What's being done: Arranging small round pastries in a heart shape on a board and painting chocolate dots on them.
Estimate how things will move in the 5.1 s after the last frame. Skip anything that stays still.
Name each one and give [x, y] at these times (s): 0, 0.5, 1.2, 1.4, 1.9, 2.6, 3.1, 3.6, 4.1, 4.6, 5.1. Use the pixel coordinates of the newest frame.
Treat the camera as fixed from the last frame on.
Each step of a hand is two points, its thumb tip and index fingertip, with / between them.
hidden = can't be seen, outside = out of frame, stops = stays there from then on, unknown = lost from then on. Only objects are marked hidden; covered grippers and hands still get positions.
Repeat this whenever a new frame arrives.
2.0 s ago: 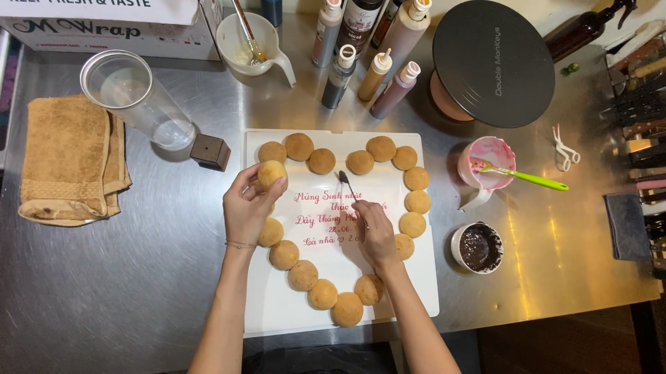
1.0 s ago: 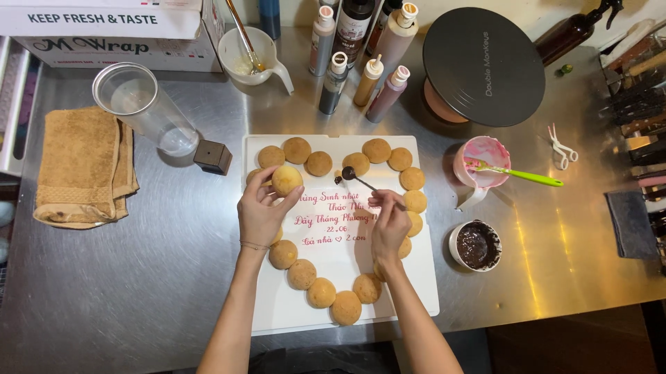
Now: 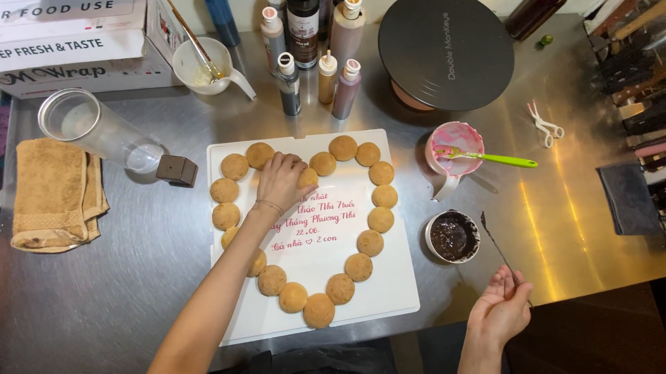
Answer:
long metal spoon: [504, 258] [453, 257] [485, 259] [480, 239] [295, 175] [295, 176] [350, 170] [444, 222] [506, 263] [464, 261] [498, 252]
round golden pastry: hidden hidden [285, 165] [284, 161] [213, 150] [207, 147] [256, 139] [290, 164] [289, 163] stops
round golden pastry: [260, 156] [260, 156] [260, 156] [260, 156] [260, 156] [260, 156] hidden hidden hidden [265, 149] [253, 123]
left hand: [316, 192]/[305, 168] [308, 184]/[301, 165] [284, 179]/[291, 156] [285, 180]/[287, 154] [229, 161]/[217, 136] [227, 161]/[213, 132] [267, 156]/[260, 122] [285, 174]/[302, 158] [287, 180]/[302, 151] [268, 167]/[272, 132] [262, 139]/[258, 123]
right hand: [532, 286]/[515, 273] [464, 273]/[461, 266] [501, 282]/[495, 275] [500, 266]/[491, 258] [303, 191]/[301, 184] [301, 188]/[299, 182] [383, 181]/[368, 179] [481, 251]/[462, 240] [533, 287]/[515, 273] [467, 266]/[461, 261] [504, 276]/[501, 270]

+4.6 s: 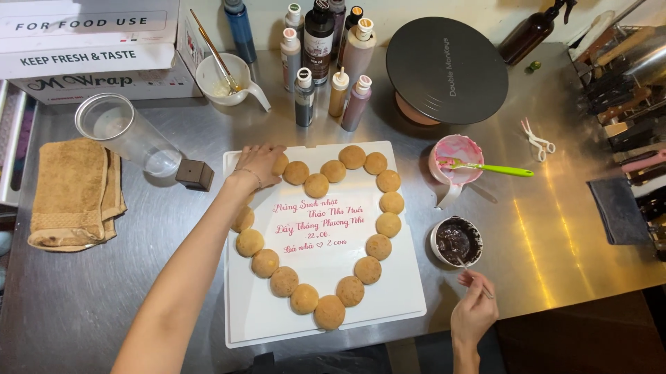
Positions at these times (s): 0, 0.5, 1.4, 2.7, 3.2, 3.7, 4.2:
long metal spoon: [469, 272] [500, 266] [281, 173] [377, 191] [498, 257] [472, 279] [461, 270]
round golden pastry: [277, 163] [268, 139] [230, 139] [280, 163] stops
left hand: [279, 181]/[284, 148] [276, 154]/[272, 138] [216, 129]/[235, 135] [281, 178]/[285, 151] [275, 183]/[275, 150] [265, 189]/[251, 160] [255, 189]/[247, 162]
right hand: [472, 277]/[466, 273] [506, 290]/[504, 284] [290, 192]/[286, 183] [407, 209]/[394, 203] [522, 282]/[503, 266] [469, 276]/[466, 271] [458, 281]/[458, 275]

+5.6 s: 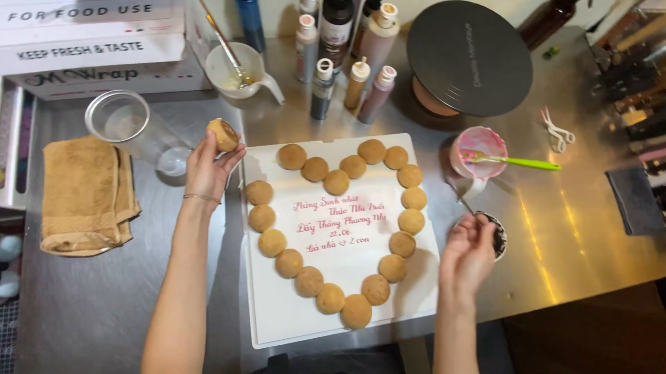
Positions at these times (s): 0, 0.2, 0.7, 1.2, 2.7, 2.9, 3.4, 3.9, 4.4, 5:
long metal spoon: [465, 205] [327, 171] [278, 178] [286, 173] [494, 234] [514, 258] [483, 263] [495, 265] [529, 256] [269, 203]
round golden pastry: [223, 134] [214, 135] [218, 141] [229, 142] [269, 163] stops
round golden pastry: [259, 192] [259, 192] [259, 192] [259, 192] [259, 192] [259, 192] [255, 189] [221, 178] [198, 180] [206, 181]
left hand: [207, 133]/[227, 131] [200, 132]/[219, 131] [215, 142]/[222, 137] [232, 143]/[230, 136] [265, 155]/[250, 148] [270, 180]/[249, 167] [263, 192]/[242, 175] [210, 170]/[217, 170] [175, 178]/[199, 171] [196, 181]/[214, 178]
right hand: [491, 227]/[477, 221] [356, 185]/[343, 181] [284, 200]/[281, 188] [291, 192]/[287, 181] [523, 260]/[503, 245] [529, 273]/[515, 263] [483, 270]/[481, 265] [521, 288]/[507, 276] [550, 279]/[535, 271] [278, 220]/[274, 213]

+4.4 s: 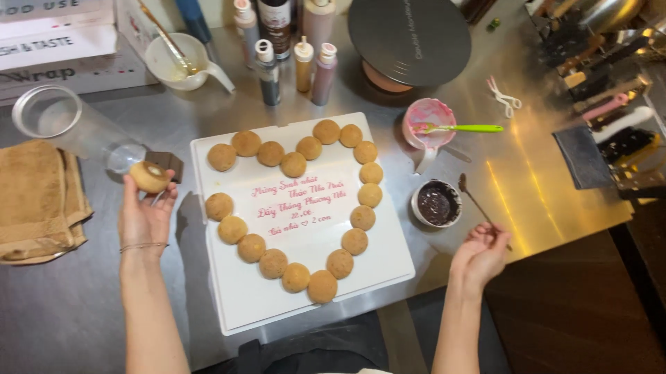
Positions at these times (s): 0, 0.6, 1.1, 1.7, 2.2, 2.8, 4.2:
long metal spoon: [485, 213] [227, 192] [226, 187] [262, 174] [349, 189] [483, 226] [391, 210]
round golden pastry: [149, 177] [153, 176] [161, 176] [173, 170] [213, 179] stops
round golden pastry: [219, 206] [219, 206] [219, 206] [219, 206] [219, 206] [219, 206] [149, 223]
left hand: [125, 177]/[152, 169] [147, 177]/[169, 174] [158, 176]/[176, 173] [182, 171]/[178, 168] [225, 181]/[205, 175] [207, 177]/[195, 184] [121, 218]/[154, 213]
right hand: [505, 232]/[491, 225] [238, 208]/[233, 201] [236, 203]/[229, 195] [299, 176]/[284, 177] [383, 202]/[366, 197] [502, 242]/[484, 231] [428, 221]/[410, 219]

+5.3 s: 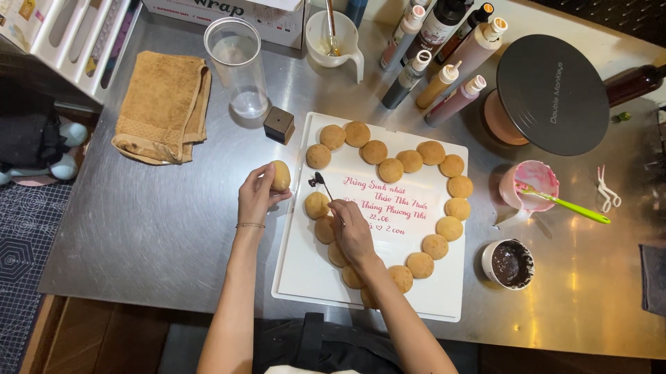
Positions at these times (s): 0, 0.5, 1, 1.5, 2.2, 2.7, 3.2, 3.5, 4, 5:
long metal spoon: [329, 194] [381, 198] [456, 232] [548, 299] [522, 302] [530, 304] [509, 287] [446, 247] [333, 230] [375, 216]
round golden pastry: [279, 176] [306, 175] [313, 179] stops
round pale golden pastry: [317, 206] [317, 206] [317, 206] [317, 206] [309, 202] [311, 200] [283, 193] [284, 201] [272, 201] [298, 203]
left hand: [270, 166]/[276, 167] [312, 171]/[299, 168] [315, 173]/[300, 175] [313, 179]/[294, 178] [319, 208]/[295, 193] [316, 198]/[298, 194] [264, 190]/[282, 187] [269, 198]/[283, 195] [265, 200]/[272, 192] [305, 207]/[283, 188]
right hand: [332, 212]/[331, 203] [412, 213]/[392, 207] [488, 263]/[470, 251] [569, 322]/[552, 309] [527, 313]/[521, 304] [546, 324]/[532, 311] [514, 308]/[511, 303] [475, 269]/[459, 260] [336, 253]/[335, 244] [404, 226]/[386, 221]

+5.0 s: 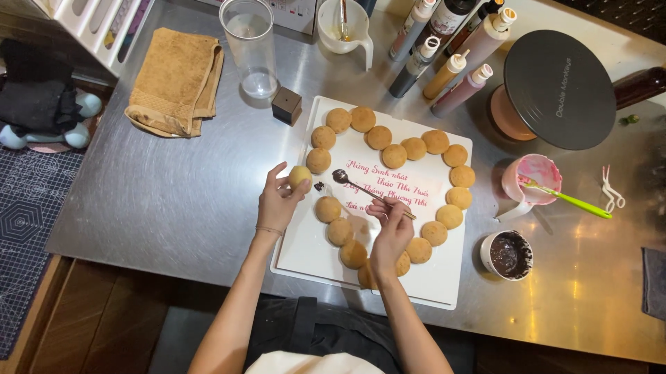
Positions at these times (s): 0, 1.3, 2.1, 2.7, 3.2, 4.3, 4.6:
long metal spoon: [374, 194] [551, 286] [561, 305] [542, 297] [542, 297] [529, 290] [503, 276]
round pale golden pastry: [300, 179] [313, 182] [308, 180] [312, 184] [313, 183] [324, 191] [324, 191]
left hand: [306, 182]/[286, 164] [308, 178]/[289, 171] [275, 162]/[265, 164] [327, 186]/[290, 163] [325, 187]/[287, 162] [341, 215]/[310, 208] [335, 212]/[313, 203]
right hand: [401, 205]/[384, 201] [578, 319]/[558, 298] [589, 336]/[567, 315] [569, 324]/[549, 305] [569, 324]/[550, 305] [546, 306]/[532, 295] [526, 301]/[517, 293]

